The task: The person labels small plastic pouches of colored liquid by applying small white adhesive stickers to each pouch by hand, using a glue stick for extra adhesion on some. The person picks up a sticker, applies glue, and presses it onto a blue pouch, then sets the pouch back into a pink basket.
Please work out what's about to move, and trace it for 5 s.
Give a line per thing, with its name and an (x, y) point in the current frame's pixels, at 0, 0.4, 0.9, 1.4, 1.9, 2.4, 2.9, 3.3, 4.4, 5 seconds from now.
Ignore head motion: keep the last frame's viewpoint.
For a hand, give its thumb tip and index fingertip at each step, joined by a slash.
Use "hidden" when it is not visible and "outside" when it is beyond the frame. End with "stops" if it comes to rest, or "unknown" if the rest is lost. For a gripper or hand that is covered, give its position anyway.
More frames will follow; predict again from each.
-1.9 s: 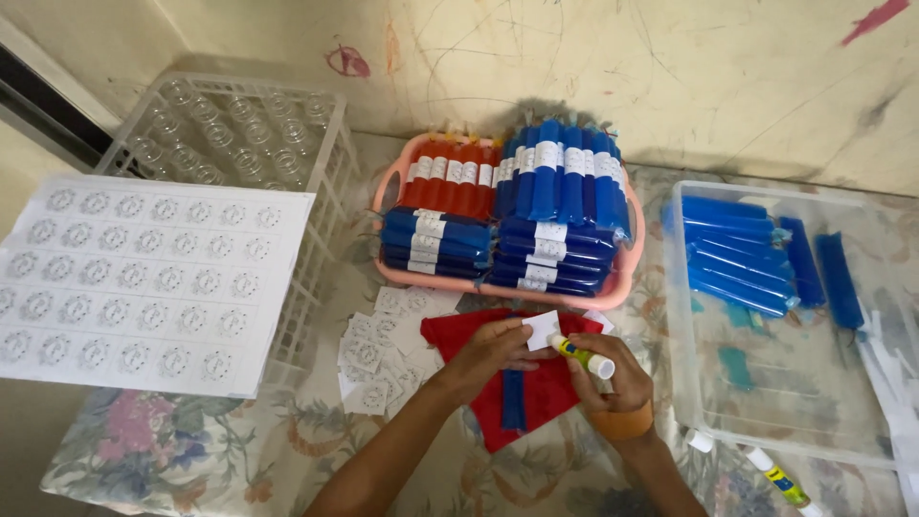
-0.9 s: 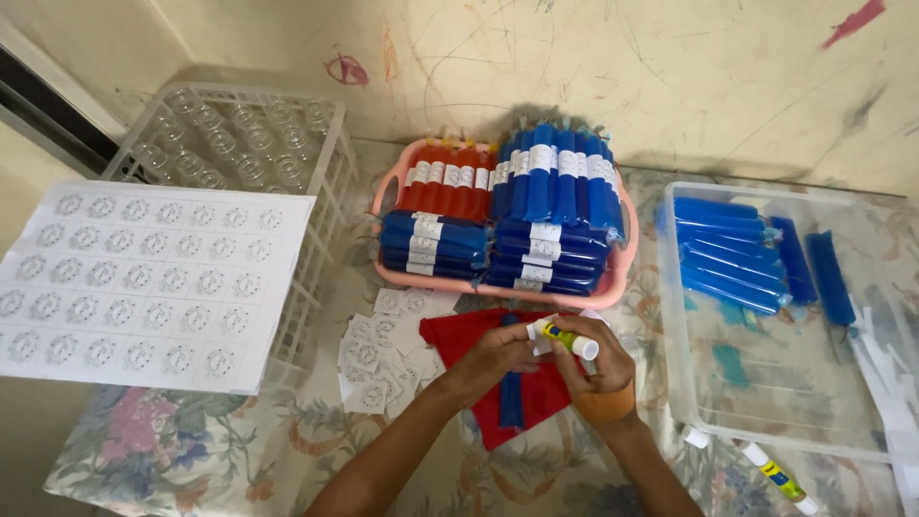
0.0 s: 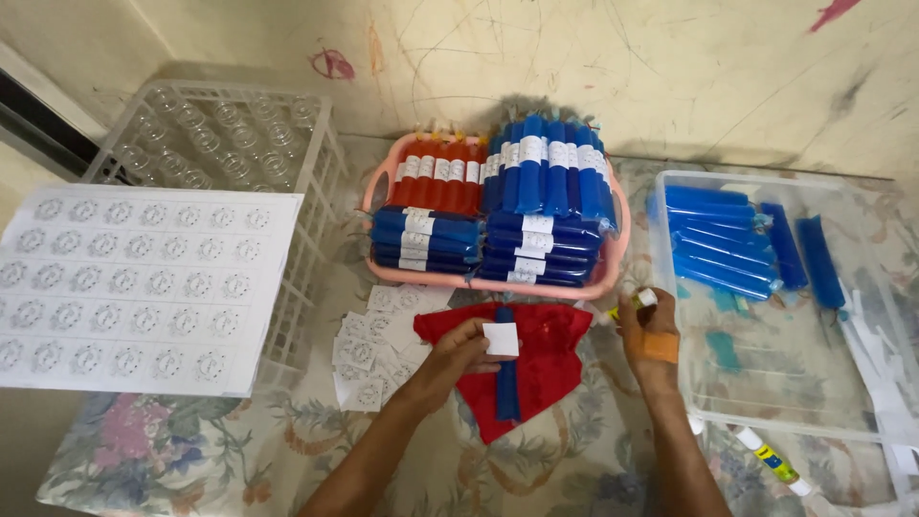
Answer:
small white printed label: (500, 339) (503, 340) (521, 343) (526, 351) (534, 352) (542, 343) (513, 350) stops
yellow and white glue stick: (632, 304) (616, 300) (619, 313) (646, 330) stops
left hand: (486, 338)/(502, 329) (489, 340)/(504, 331) (506, 342)/(518, 335) (523, 339)/(528, 346) (534, 338)/(540, 349) (477, 333)/(489, 325) (497, 352)/(494, 336) (499, 349)/(495, 333) (496, 351)/(494, 345) (497, 350)/(496, 343)
right hand: (623, 295)/(642, 292) (605, 287)/(633, 283) (592, 313)/(606, 294) (541, 344)/(535, 342) (535, 358)/(524, 340) (555, 355)/(555, 348) (525, 360)/(530, 350) (523, 360)/(529, 353) (520, 359)/(522, 356) (519, 359)/(517, 352)

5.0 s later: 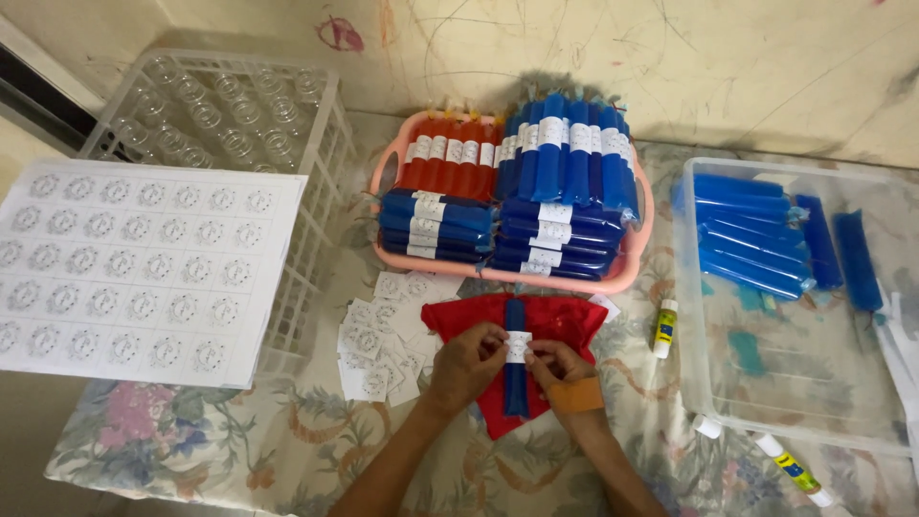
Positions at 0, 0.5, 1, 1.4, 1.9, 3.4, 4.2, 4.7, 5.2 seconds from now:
left hand: (506, 347)/(505, 339) (506, 349)/(505, 341) (504, 354)/(506, 333) (502, 362)/(505, 341) (504, 365)/(503, 347) (490, 351)/(504, 340) stops
right hand: (529, 357)/(527, 349) (525, 359)/(522, 343) (531, 351)/(521, 335) (542, 367)/(524, 353) (538, 370)/(523, 357) (509, 354)/(525, 337) (505, 352)/(520, 334) (505, 352)/(527, 329) (508, 370)/(524, 345)

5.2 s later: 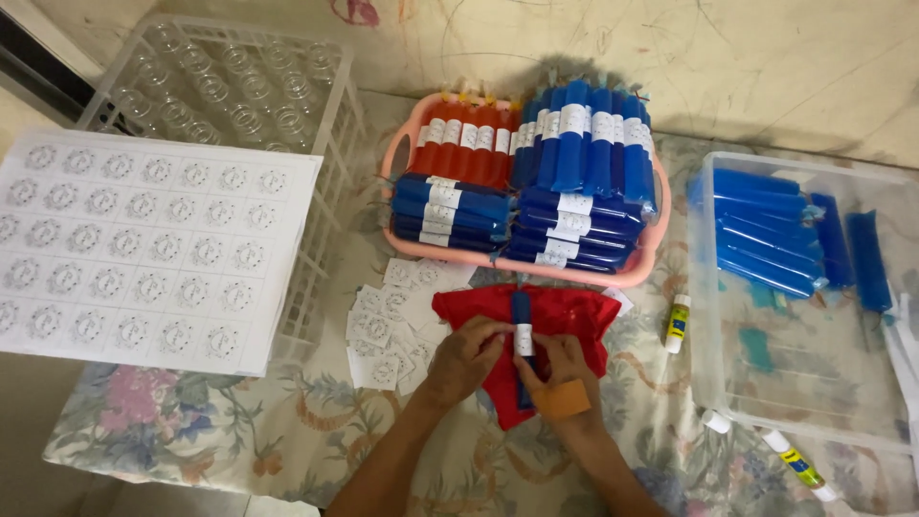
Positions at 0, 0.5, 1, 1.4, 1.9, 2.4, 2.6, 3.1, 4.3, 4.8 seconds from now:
small white printed label: (524, 340) (521, 337) (532, 333) (596, 277) (598, 115) (589, 114) (589, 113) (590, 121) stops
blue liquid pouch: (523, 349) (522, 349) (531, 349) (596, 300) (597, 135) (590, 134) stops
blue liquid pouch: (764, 276) (764, 276) (764, 276) (764, 276) (764, 276) (764, 276) (764, 276) (764, 276) (765, 266) (756, 307)
left hand: (499, 338)/(514, 330) (497, 336)/(511, 328) (495, 335)/(511, 322) (496, 335)/(509, 322) (494, 333)/(511, 322) (492, 334)/(511, 322) (493, 334)/(511, 321) (495, 332)/(512, 320) (494, 328)/(508, 316) (463, 305)/(460, 279)
right hand: (519, 361)/(535, 336) (512, 341)/(531, 323) (521, 333)/(534, 324) (581, 283)/(598, 279) (590, 118)/(609, 115) (579, 116)/(600, 114) (582, 117)/(600, 112) (621, 96)/(627, 94) (750, 271)/(758, 255) (748, 299)/(743, 288)

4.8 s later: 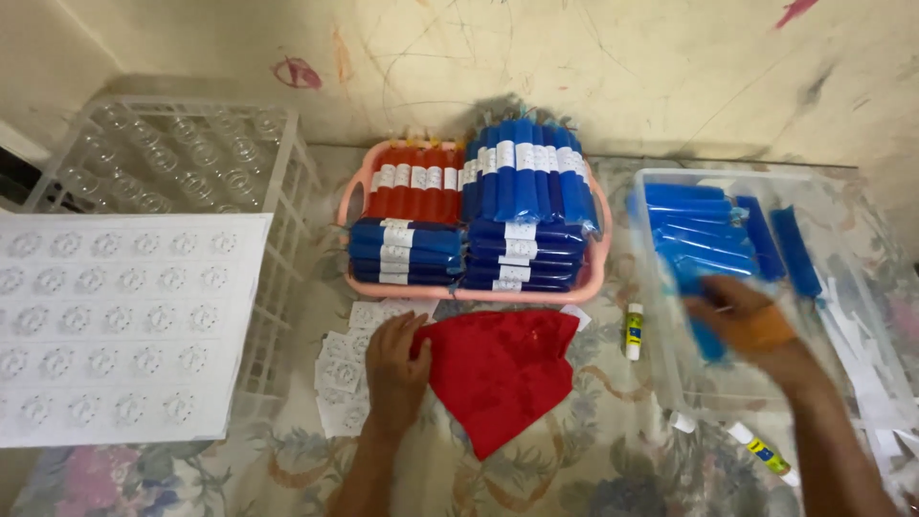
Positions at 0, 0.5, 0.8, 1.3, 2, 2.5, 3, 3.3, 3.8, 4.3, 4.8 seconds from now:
blue liquid pouch: (698, 310) (500, 352) (508, 360) (500, 354) (506, 362) (510, 368) (504, 377) (505, 384) (498, 373) stops
left hand: (426, 341)/(421, 316) (440, 345)/(424, 334) (445, 349)/(434, 325) (473, 357)/(477, 344) (476, 366)/(480, 355) (467, 363)/(475, 352) (462, 360)/(462, 332) (487, 395)/(466, 387) (488, 383)/(474, 395) stops
right hand: (687, 304)/(684, 293) (504, 355)/(506, 340) (551, 342)/(564, 319) (485, 361)/(486, 347) (507, 368)/(494, 355) (556, 349)/(551, 333) (522, 360)/(521, 343) (552, 355)/(562, 339) (504, 386)/(513, 393) (510, 386)/(507, 379) (506, 357)/(490, 325)

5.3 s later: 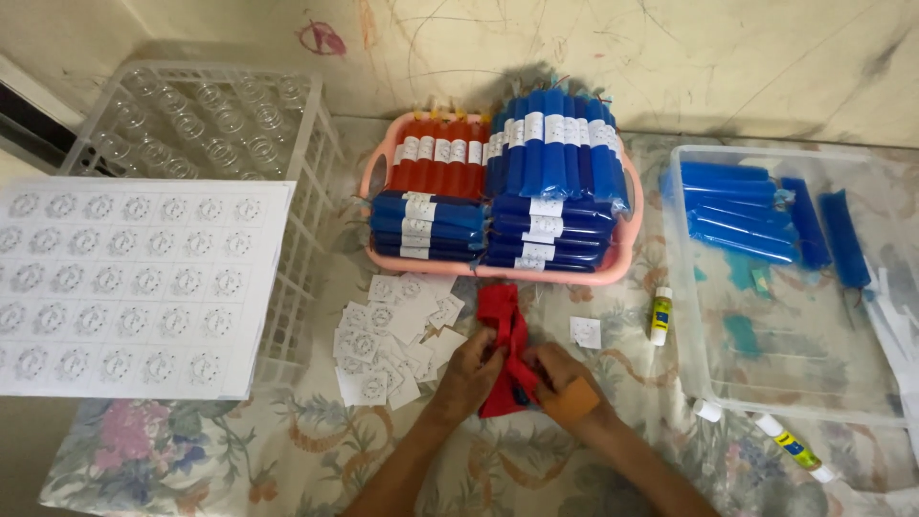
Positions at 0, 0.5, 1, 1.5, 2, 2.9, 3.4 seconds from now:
blue liquid pouch: (515, 356) (511, 347) (515, 345) (524, 336) (532, 373) (499, 351) (492, 350)
left hand: (504, 349)/(503, 355) (478, 362)/(477, 349) (467, 357)/(465, 350) (455, 338)/(462, 304) (465, 318)/(466, 299) (492, 317)/(497, 301) (483, 323)/(486, 310)
right hand: (539, 382)/(525, 363) (584, 317)/(583, 303) (518, 392)/(521, 355) (541, 368)/(538, 333) (523, 357)/(530, 348) (527, 314)/(529, 303) (512, 362)/(511, 362)

